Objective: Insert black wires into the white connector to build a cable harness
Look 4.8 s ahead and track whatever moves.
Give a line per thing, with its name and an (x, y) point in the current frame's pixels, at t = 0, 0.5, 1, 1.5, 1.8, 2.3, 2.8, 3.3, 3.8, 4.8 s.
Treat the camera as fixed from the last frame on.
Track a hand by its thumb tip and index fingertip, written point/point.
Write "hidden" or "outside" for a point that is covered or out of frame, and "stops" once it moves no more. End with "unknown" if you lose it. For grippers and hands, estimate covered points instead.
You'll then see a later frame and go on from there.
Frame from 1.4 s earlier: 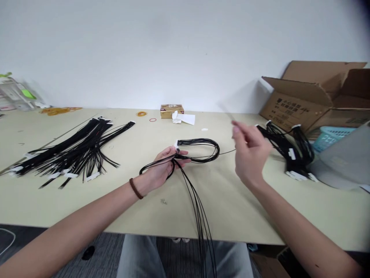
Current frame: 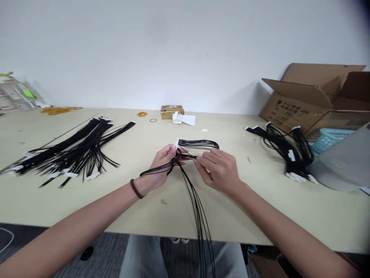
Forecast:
black wire harness with white connector: (181, 154) (181, 155) (182, 156) (181, 156) (182, 155) (183, 156) (187, 160) (181, 155) (181, 155) (184, 156)
left hand: (179, 146)/(185, 151) (180, 146)/(183, 152) (181, 147)/(185, 152) (181, 147)/(184, 153) (181, 147)/(184, 153) (182, 148)/(185, 155) (185, 153)/(187, 161) (180, 147)/(184, 153) (178, 148)/(182, 154) (183, 152)/(183, 154)
right hand: (198, 160)/(201, 168) (197, 162)/(199, 170) (201, 159)/(206, 171) (200, 159)/(205, 170) (200, 159)/(204, 169) (198, 161)/(200, 167) (196, 160)/(198, 166) (203, 150)/(206, 149) (215, 142)/(219, 140) (189, 161)/(189, 165)

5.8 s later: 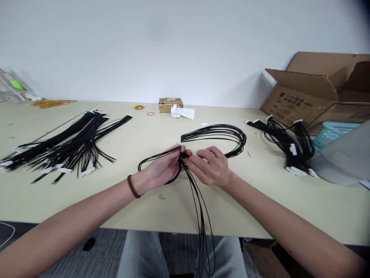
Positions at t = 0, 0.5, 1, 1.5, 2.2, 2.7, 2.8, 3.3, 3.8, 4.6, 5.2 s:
black wire harness with white connector: (184, 152) (184, 154) (185, 154) (183, 152) (176, 148) (174, 148) (175, 150) (182, 153) (183, 154) (185, 155) (181, 152)
left hand: (184, 149)/(184, 151) (183, 150)/(184, 153) (183, 150)/(183, 153) (183, 149)/(184, 151) (175, 143)/(177, 145) (173, 143)/(176, 145) (175, 143)/(179, 147) (181, 145)/(187, 151) (184, 146)/(188, 153) (186, 148)/(186, 158) (181, 146)/(181, 148)
right hand: (189, 159)/(193, 165) (189, 163)/(193, 169) (189, 161)/(194, 168) (187, 158)/(185, 161) (199, 148)/(191, 147) (240, 124)/(233, 121) (214, 140)/(209, 138) (198, 152)/(193, 152) (198, 151)/(196, 155) (194, 153)/(194, 160) (187, 164)/(180, 165)

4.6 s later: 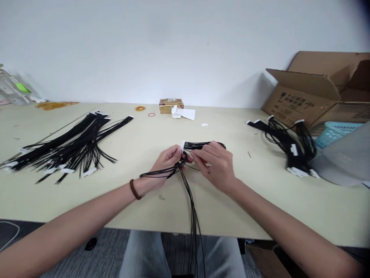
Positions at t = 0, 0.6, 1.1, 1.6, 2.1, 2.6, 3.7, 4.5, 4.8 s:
black wire harness with white connector: (184, 156) (181, 152) (182, 153) (173, 149) (176, 150) (178, 150) (179, 151) (182, 155) (183, 154)
left hand: (186, 149)/(186, 159) (181, 147)/(181, 149) (181, 147)/(182, 151) (173, 142)/(174, 145) (176, 142)/(182, 147) (177, 143)/(182, 148) (180, 142)/(183, 148) (185, 147)/(184, 157) (184, 146)/(186, 156)
right hand: (194, 154)/(193, 160) (187, 165)/(180, 166) (185, 165)/(180, 166) (231, 124)/(225, 131) (197, 150)/(195, 153) (198, 151)/(195, 153) (201, 149)/(201, 155) (196, 153)/(195, 159) (196, 153)/(195, 157)

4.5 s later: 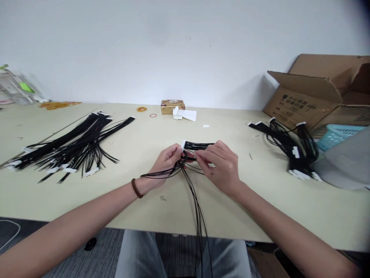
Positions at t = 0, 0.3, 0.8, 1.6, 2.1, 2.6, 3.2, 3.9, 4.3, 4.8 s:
black wire harness with white connector: (184, 155) (185, 155) (181, 152) (182, 152) (182, 151) (180, 150) (180, 150) (176, 148) (175, 150) (180, 152)
left hand: (187, 148)/(186, 158) (187, 147)/(188, 156) (180, 146)/(184, 151) (181, 146)/(182, 149) (180, 146)/(181, 149) (180, 144)/(181, 148) (181, 145)/(180, 148) (175, 143)/(177, 144) (176, 143)/(178, 146) (179, 144)/(186, 149)
right hand: (198, 154)/(197, 160) (198, 153)/(197, 157) (217, 136)/(224, 132) (189, 163)/(185, 166) (189, 161)/(185, 164) (189, 167)/(180, 165) (189, 164)/(183, 165) (202, 149)/(194, 148) (255, 121)/(249, 116) (203, 150)/(197, 152)

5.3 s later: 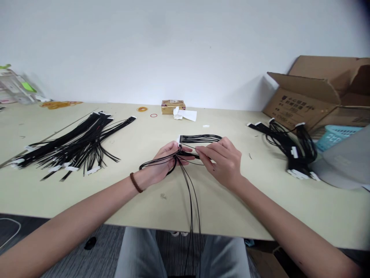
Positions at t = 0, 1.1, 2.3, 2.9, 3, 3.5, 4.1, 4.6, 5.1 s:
left hand: (180, 143)/(187, 149) (188, 149)/(190, 157) (179, 145)/(183, 148) (177, 143)/(178, 146) (176, 143)/(179, 147) (183, 144)/(187, 150) (184, 144)/(184, 152) stops
right hand: (200, 150)/(198, 152) (196, 154)/(196, 159) (192, 160)/(182, 162) (249, 121)/(243, 117) (237, 128)/(233, 122) (198, 153)/(198, 156) stops

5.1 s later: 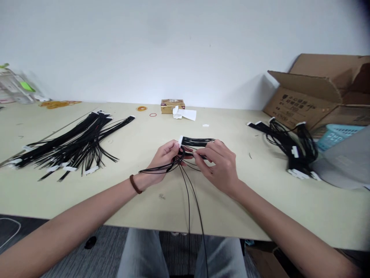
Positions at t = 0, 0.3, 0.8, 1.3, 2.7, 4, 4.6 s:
black wire harness with white connector: (183, 152) (183, 152) (185, 156) (186, 156) (175, 147) (174, 147) (181, 152)
left hand: (183, 143)/(183, 152) (183, 144)/(184, 153) (186, 149)/(186, 157) (187, 149)/(187, 159) (172, 140)/(175, 141) (172, 140)/(176, 142) (180, 143)/(184, 148)
right hand: (197, 153)/(197, 158) (198, 152)/(197, 157) (196, 153)/(195, 160) (195, 154)/(194, 159) (185, 173)/(177, 170) (241, 126)/(229, 126) (200, 152)/(193, 153)

